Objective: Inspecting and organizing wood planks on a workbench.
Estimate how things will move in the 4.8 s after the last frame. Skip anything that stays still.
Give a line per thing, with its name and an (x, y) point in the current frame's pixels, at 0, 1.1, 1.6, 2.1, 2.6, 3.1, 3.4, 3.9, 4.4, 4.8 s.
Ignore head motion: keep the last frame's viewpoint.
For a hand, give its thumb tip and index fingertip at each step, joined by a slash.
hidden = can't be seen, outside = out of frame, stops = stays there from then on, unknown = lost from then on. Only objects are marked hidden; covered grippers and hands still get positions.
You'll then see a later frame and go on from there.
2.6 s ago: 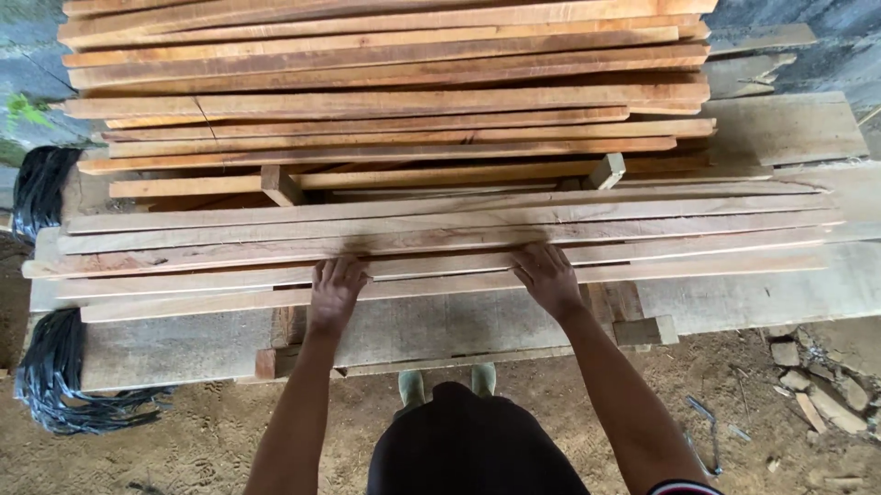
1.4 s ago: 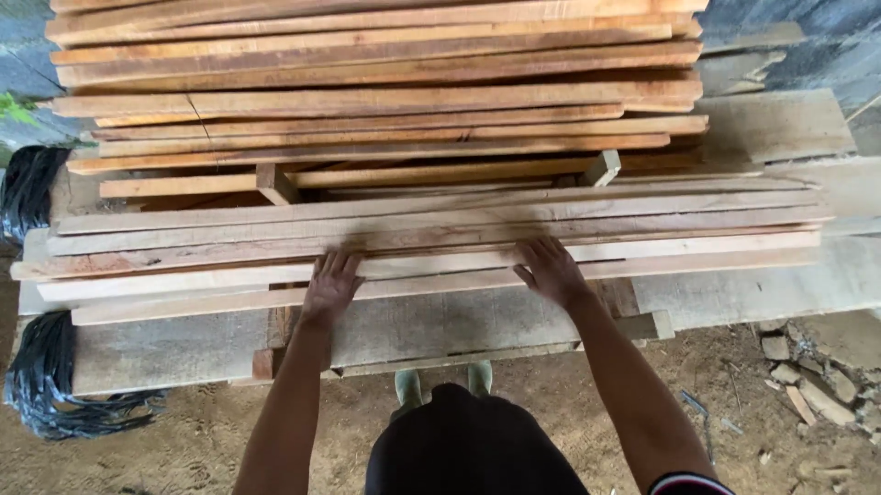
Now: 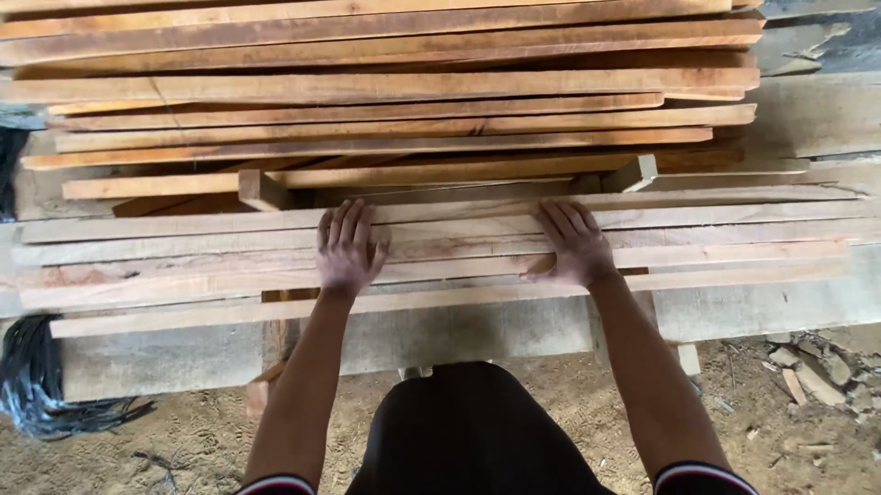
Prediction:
pale wood plank: (454, 296) (460, 297) (460, 277) (457, 269) (458, 269) (461, 270) (457, 272) (450, 274) (450, 275) (459, 271)
left hand: (384, 237)/(373, 206) (355, 314)/(358, 295) (354, 288)/(352, 273) (372, 288)/(349, 243) (403, 287)/(401, 219) (405, 288)/(404, 219) (328, 294)/(320, 219) (322, 291)/(306, 217) (327, 295)/(310, 222) (407, 293)/(409, 220)
right hand: (518, 273)/(532, 211) (551, 300)/(564, 281) (552, 279)/(564, 270) (538, 287)/(560, 232) (503, 285)/(501, 212) (499, 281)/(498, 213) (504, 286)/(500, 214) (495, 286)/(500, 217) (498, 286)/(502, 217) (506, 284)/(503, 212)

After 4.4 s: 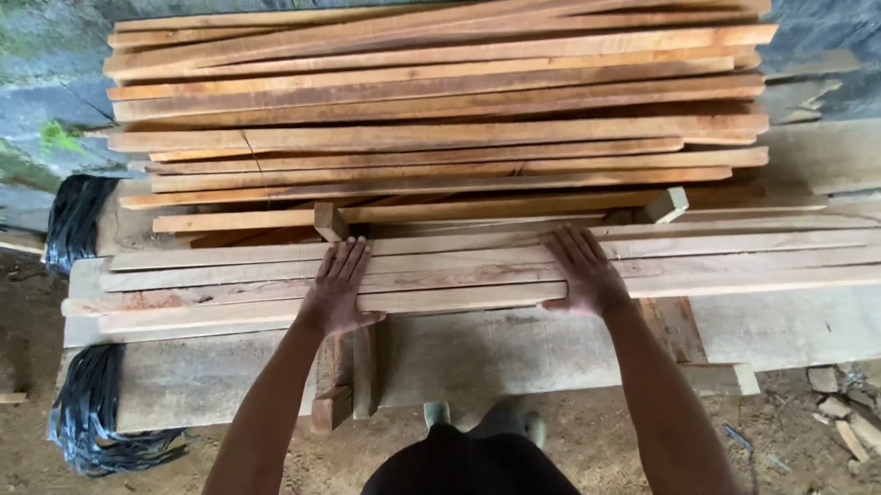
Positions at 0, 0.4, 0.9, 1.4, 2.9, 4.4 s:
pale wood plank: (498, 296) (504, 293) (482, 292) (490, 291) (513, 294) (545, 300)
reddish-grained wood plank: (485, 276) (491, 275) (470, 274) (481, 271) (508, 276) (538, 280)
left hand: (382, 316)/(370, 247) (454, 316)/(458, 246) (523, 304)/(524, 238) (528, 300)/(536, 236) (660, 297)/(674, 231) (670, 295)/(685, 232)
right hand: (541, 307)/(545, 241) (548, 306)/(546, 237) (573, 300)/(551, 243) (691, 297)/(712, 227) (744, 292)/(738, 229) (755, 288)/(776, 225)

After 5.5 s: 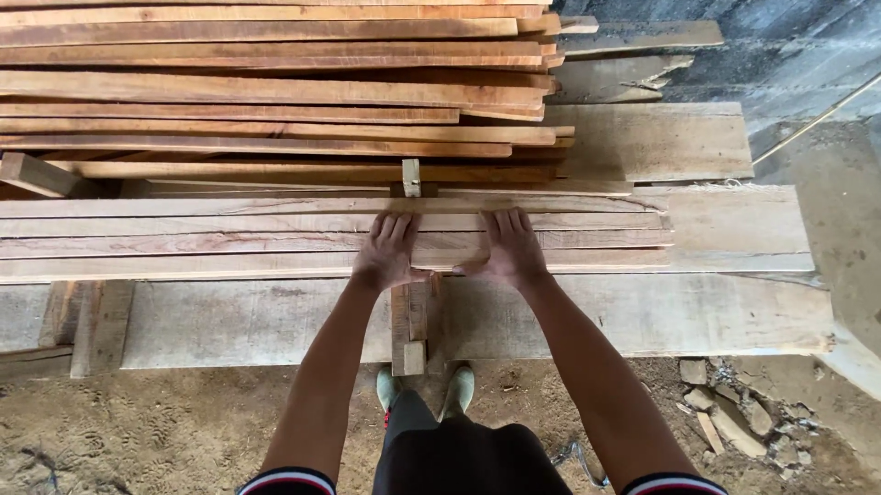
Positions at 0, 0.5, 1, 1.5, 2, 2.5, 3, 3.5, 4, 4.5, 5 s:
pale wood plank: (227, 264) (230, 269) (228, 268) (223, 263) (255, 263) (248, 263) (243, 270) (242, 270) (233, 269) (226, 271) (192, 269)
reddish-grained wood plank: (213, 243) (215, 247) (212, 247) (206, 239) (240, 241) (235, 240) (230, 247) (229, 246) (220, 246) (213, 247) (182, 245)
left hand: (430, 276)/(419, 216) (417, 283)/(416, 218) (316, 281)/(310, 211) (321, 277)/(312, 207) (333, 276)/(328, 205) (218, 285)/(214, 208) (180, 285)/(166, 212) (182, 286)/(166, 211) (186, 285)/(169, 208) (146, 287)/(148, 222) (59, 286)/(17, 214)
right hand: (468, 271)/(479, 213) (481, 248)/(474, 211) (461, 256)/(475, 210) (418, 287)/(414, 230) (341, 282)/(317, 200) (341, 278)/(326, 200) (323, 284)/(311, 210) (324, 286)/(321, 211) (248, 289)/(239, 219) (197, 287)/(160, 217) (137, 282)/(110, 211)

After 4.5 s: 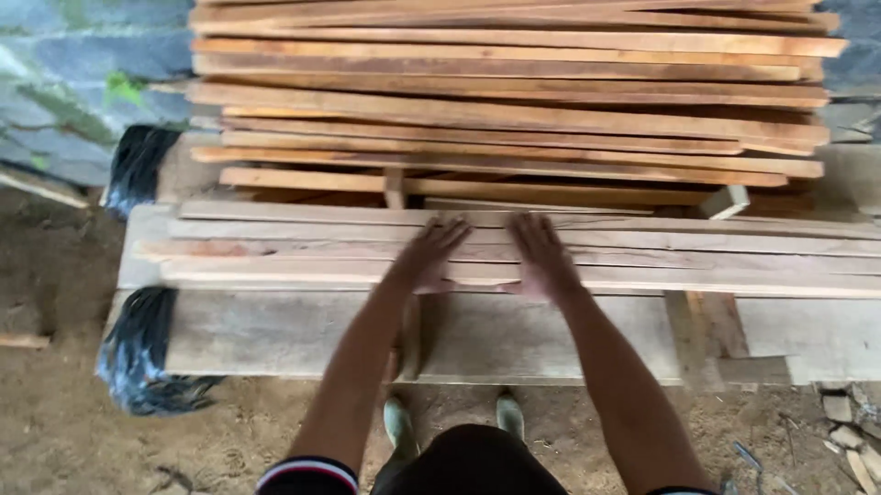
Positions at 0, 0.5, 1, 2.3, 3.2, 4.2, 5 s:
pale wood plank: (551, 276) (551, 272) (549, 279) (545, 278) (546, 281) (531, 279) (517, 286)
left hand: (449, 288)/(471, 229) (368, 282)/(363, 215) (367, 282)/(363, 214) (336, 282)/(328, 209) (336, 285)/(330, 210) (345, 281)/(330, 210) (333, 291)/(334, 220)
right hand: (506, 290)/(505, 224) (460, 282)/(462, 217) (439, 286)/(441, 219) (439, 286)/(440, 222) (438, 287)/(437, 223) (438, 284)/(435, 221) (408, 285)/(434, 225)

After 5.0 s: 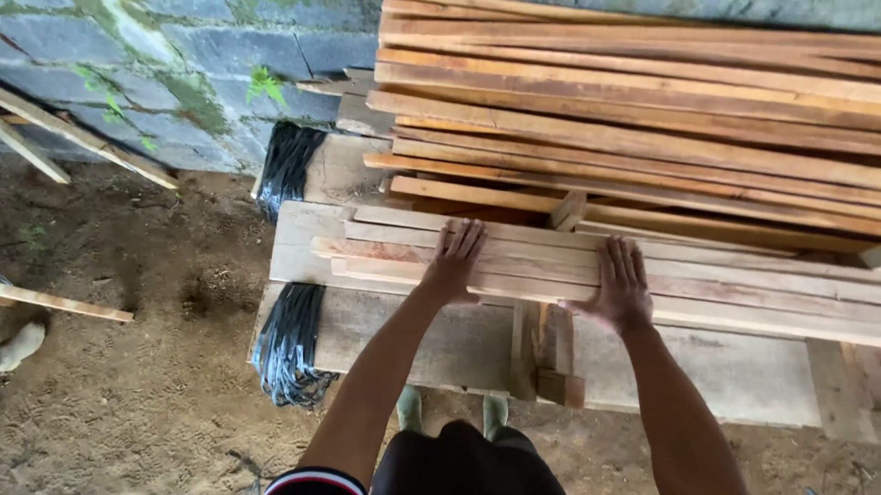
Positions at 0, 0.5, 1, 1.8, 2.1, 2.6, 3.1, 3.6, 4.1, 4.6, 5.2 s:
left hand: (475, 302)/(486, 232) (434, 299)/(445, 250) (377, 284)/(321, 261) (361, 275)/(317, 257) (361, 275)/(320, 255) (360, 276)/(329, 254) (358, 275)/(335, 255) (350, 270)/(331, 255) stops
right hand: (562, 301)/(600, 244) (579, 307)/(595, 253) (591, 304)/(590, 283) (586, 293)/(584, 280) (586, 292)/(586, 280) (597, 296)/(597, 280) (600, 301)/(601, 284) (580, 299)/(581, 287) (573, 296)/(574, 282) stops

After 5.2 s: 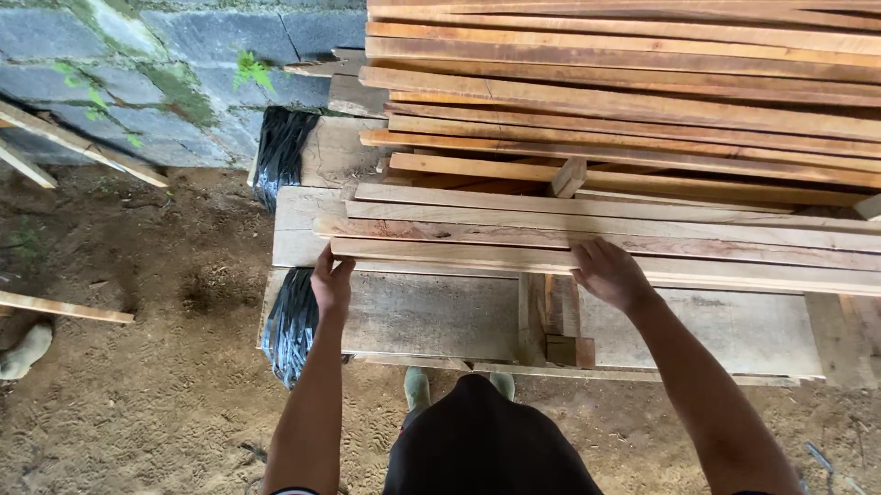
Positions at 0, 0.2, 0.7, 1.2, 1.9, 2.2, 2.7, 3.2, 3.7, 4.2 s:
left hand: (352, 259)/(330, 241) (351, 260)/(331, 240) (345, 253)/(323, 237) (343, 255)/(323, 238) (348, 257)/(327, 240) (350, 257)/(330, 240) (352, 259)/(326, 239) (351, 254)/(328, 240) (324, 243)/(321, 226) (319, 236)/(321, 225)
right hand: (574, 268)/(577, 252) (575, 270)/(574, 250) (573, 272)/(576, 249) (569, 274)/(569, 253) (564, 267)/(562, 251) (569, 268)/(564, 251) (568, 271)/(561, 250) (565, 270)/(560, 251) (548, 258)/(550, 236) (544, 252)/(542, 230)

